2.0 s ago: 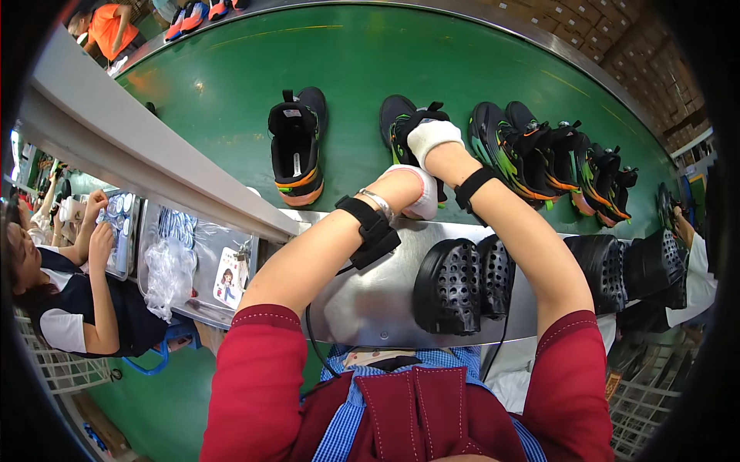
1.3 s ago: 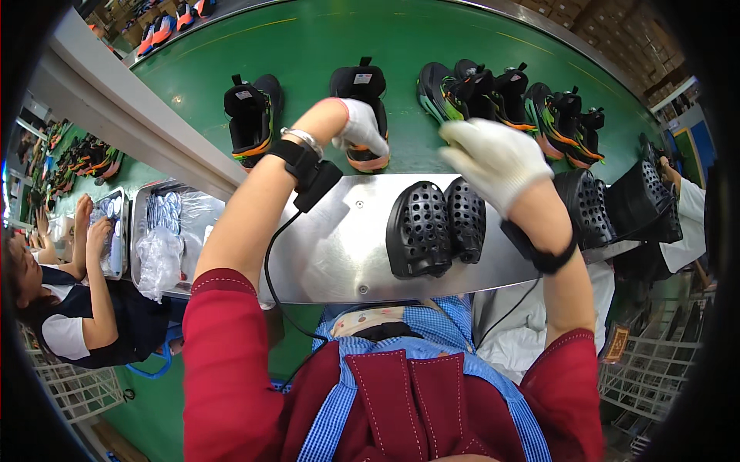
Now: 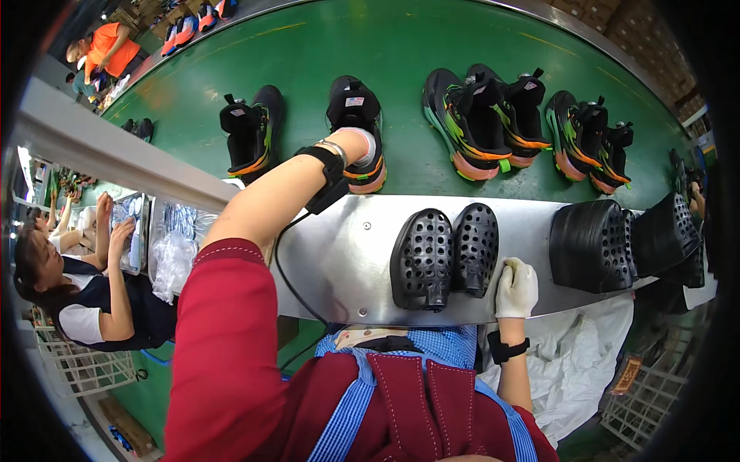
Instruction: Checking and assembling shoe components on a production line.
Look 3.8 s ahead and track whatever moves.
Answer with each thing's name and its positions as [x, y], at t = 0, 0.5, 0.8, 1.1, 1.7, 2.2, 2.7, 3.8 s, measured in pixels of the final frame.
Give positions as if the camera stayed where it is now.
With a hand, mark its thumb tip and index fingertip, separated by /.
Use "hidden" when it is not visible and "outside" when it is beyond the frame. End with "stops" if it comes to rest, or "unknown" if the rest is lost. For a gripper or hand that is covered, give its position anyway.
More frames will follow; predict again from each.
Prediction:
black sneaker with orange and green trim: [251, 135] [251, 135] [239, 125] [303, 117] [303, 95] [299, 98] [279, 63] [257, 76]
black sneaker with orange and green trim: [356, 125] [333, 133] [333, 133] [333, 133] [380, 111] [376, 115] [328, 87] [299, 87]
left hand: [365, 170]/[360, 173] [288, 89]/[266, 89] [268, 132]/[261, 136] [343, 119]/[334, 126] [364, 140]/[338, 117] [354, 133]/[336, 113] [316, 86]/[292, 79] [458, 155]/[447, 129]

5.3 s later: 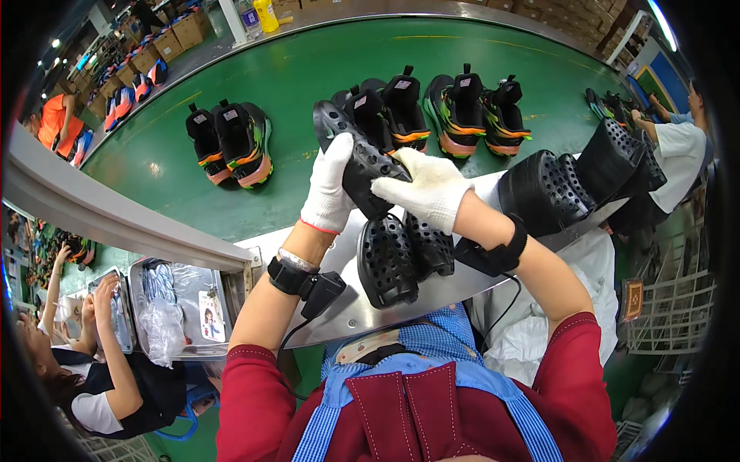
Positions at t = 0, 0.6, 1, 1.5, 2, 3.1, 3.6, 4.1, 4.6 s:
black sneaker with orange and green trim: [363, 115] [354, 128] [347, 129] [344, 134] [347, 137] [358, 147] [332, 151] [324, 148] [324, 148]
black perforated shoe insert: [356, 159] [388, 144] hidden hidden hidden hidden hidden hidden hidden
black perforated shoe insert: hidden hidden hidden hidden hidden [577, 180] [580, 182] [583, 152] [454, 136]
left hand: [340, 135]/[364, 133] [388, 173]/[381, 162] [390, 180]/[376, 176] [386, 191]/[370, 186] [385, 193]/[375, 186] [368, 157]/[362, 152] [343, 163]/[333, 166] [378, 133]/[369, 128] [408, 153]/[407, 143]
right hand: [375, 185]/[391, 167] [402, 135]/[422, 133] [370, 141]/[367, 137] [365, 139]/[361, 137] [354, 131]/[355, 131] [594, 207]/[590, 191] [598, 211]/[595, 193] [601, 201]/[605, 174] [490, 184]/[490, 165]

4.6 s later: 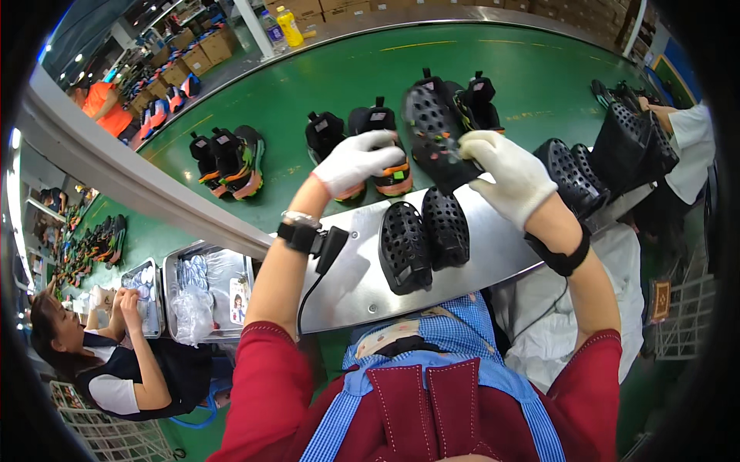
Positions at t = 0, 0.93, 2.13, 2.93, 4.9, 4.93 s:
black sneaker with orange and green trim: [382, 144] [382, 144] [374, 150] [364, 151] [329, 141] [329, 141]
black perforated shoe insert: [437, 134] [380, 152] hidden hidden hidden hidden
black perforated shoe insert: hidden hidden hidden hidden [493, 153] [470, 159]
left hand: [396, 154]/[401, 145] [364, 141]/[377, 137] [404, 201]/[391, 204] [398, 203]/[389, 206] [430, 155]/[425, 135] [430, 151]/[435, 137]
right hand: [475, 178]/[470, 158] [397, 169]/[423, 159] [377, 158]/[378, 155] [372, 153]/[368, 151] [547, 191]/[547, 165] [525, 199]/[523, 171]

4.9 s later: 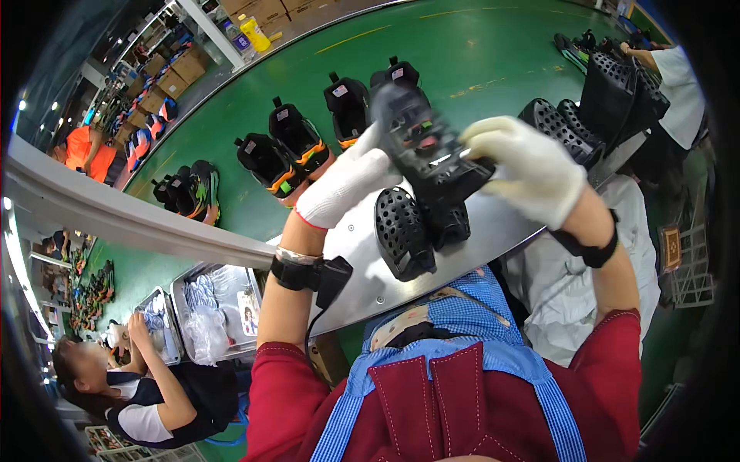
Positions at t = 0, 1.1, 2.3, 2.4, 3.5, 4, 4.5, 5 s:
black sneaker with orange and green trim: [348, 110] [339, 124] [332, 137] [331, 136] [306, 154] [317, 146] [318, 149] [294, 154]
black perforated shoe insert: [425, 144] [392, 142] hidden hidden hidden hidden hidden hidden
left hand: [378, 145]/[388, 123] [352, 153]/[349, 142] [376, 181]/[373, 178] [377, 182]/[372, 180] [357, 181]/[339, 178] [345, 172]/[346, 169] [349, 167]/[348, 164] [338, 175]/[319, 170]
right hand: [495, 179]/[486, 149] [418, 152]/[427, 134] [331, 135]/[336, 131] [331, 135]/[336, 132] [480, 173]/[484, 171] [513, 204]/[514, 204] [513, 206]/[515, 205] [502, 210]/[504, 205]

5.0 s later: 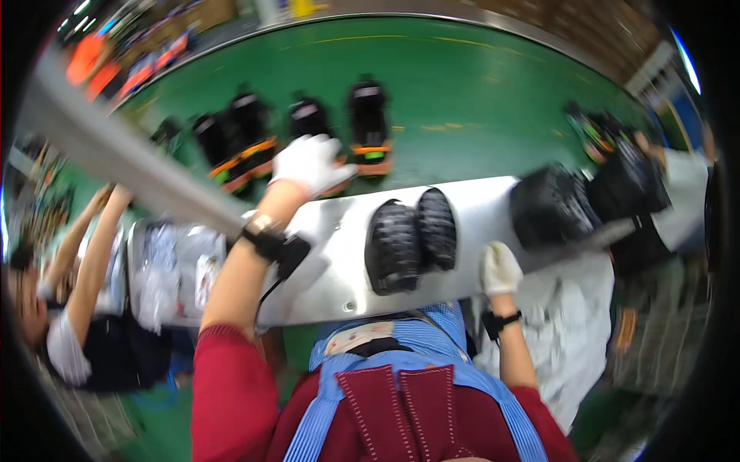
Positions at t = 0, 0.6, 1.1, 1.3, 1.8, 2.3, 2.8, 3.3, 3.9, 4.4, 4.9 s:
black sneaker with orange and green trim: [313, 133] [293, 128] [279, 124] [259, 134] stops
black sneaker with orange and green trim: [370, 127] [370, 127] [370, 127] [370, 127] [370, 127] [370, 127] [333, 125] [325, 127] [321, 127] [326, 125] [319, 129]
black perforated shoe insert: hidden [582, 195] [581, 191] [614, 178] [338, 158] [356, 164] [367, 141] hidden hidden hidden hidden
left hand: [349, 169]/[329, 158] [305, 158]/[294, 136] [303, 159]/[299, 135] [326, 161]/[319, 135] [322, 150]/[355, 146] [347, 172]/[346, 158] [368, 170]/[358, 165] [367, 179]/[350, 180] [364, 183]/[352, 180] [363, 185]/[347, 184] [334, 174]/[319, 162]
right hand: [489, 250]/[491, 247] [597, 231]/[598, 215] [598, 225]/[596, 204] [621, 211]/[628, 185] [377, 206]/[371, 169] [379, 185]/[403, 180] [384, 137]/[411, 137] [340, 138]/[347, 134] [337, 135]/[332, 130] [331, 129]/[333, 129] [464, 178]/[462, 174]

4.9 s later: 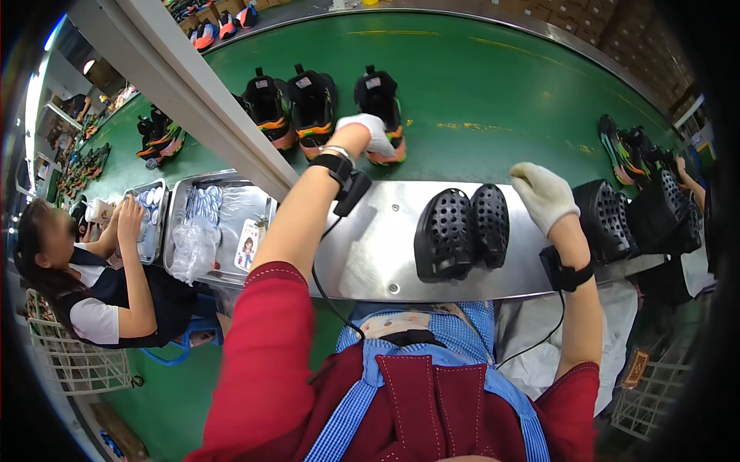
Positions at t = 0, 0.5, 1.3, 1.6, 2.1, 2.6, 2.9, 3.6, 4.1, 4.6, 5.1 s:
black sneaker with orange and green trim: [380, 110] [370, 108] [359, 100] [331, 111] stops
left hand: [389, 155]/[375, 142] [389, 148]/[389, 120] [373, 147]/[382, 118] [394, 162]/[400, 123] [337, 344]/[335, 334] [381, 321]/[384, 318] [389, 313]/[391, 311] [359, 324]/[362, 327] [356, 333]/[361, 335] [349, 326]/[340, 326] [504, 411]/[540, 397]
right hand: [515, 179]/[514, 176] [523, 259]/[523, 253] [542, 249]/[542, 245] [549, 248]/[547, 245] [557, 249]/[554, 248] [563, 276]/[567, 261] [565, 269]/[568, 257] [525, 264]/[525, 260] [508, 268]/[506, 265] [501, 310]/[502, 311] [445, 297]/[447, 294]

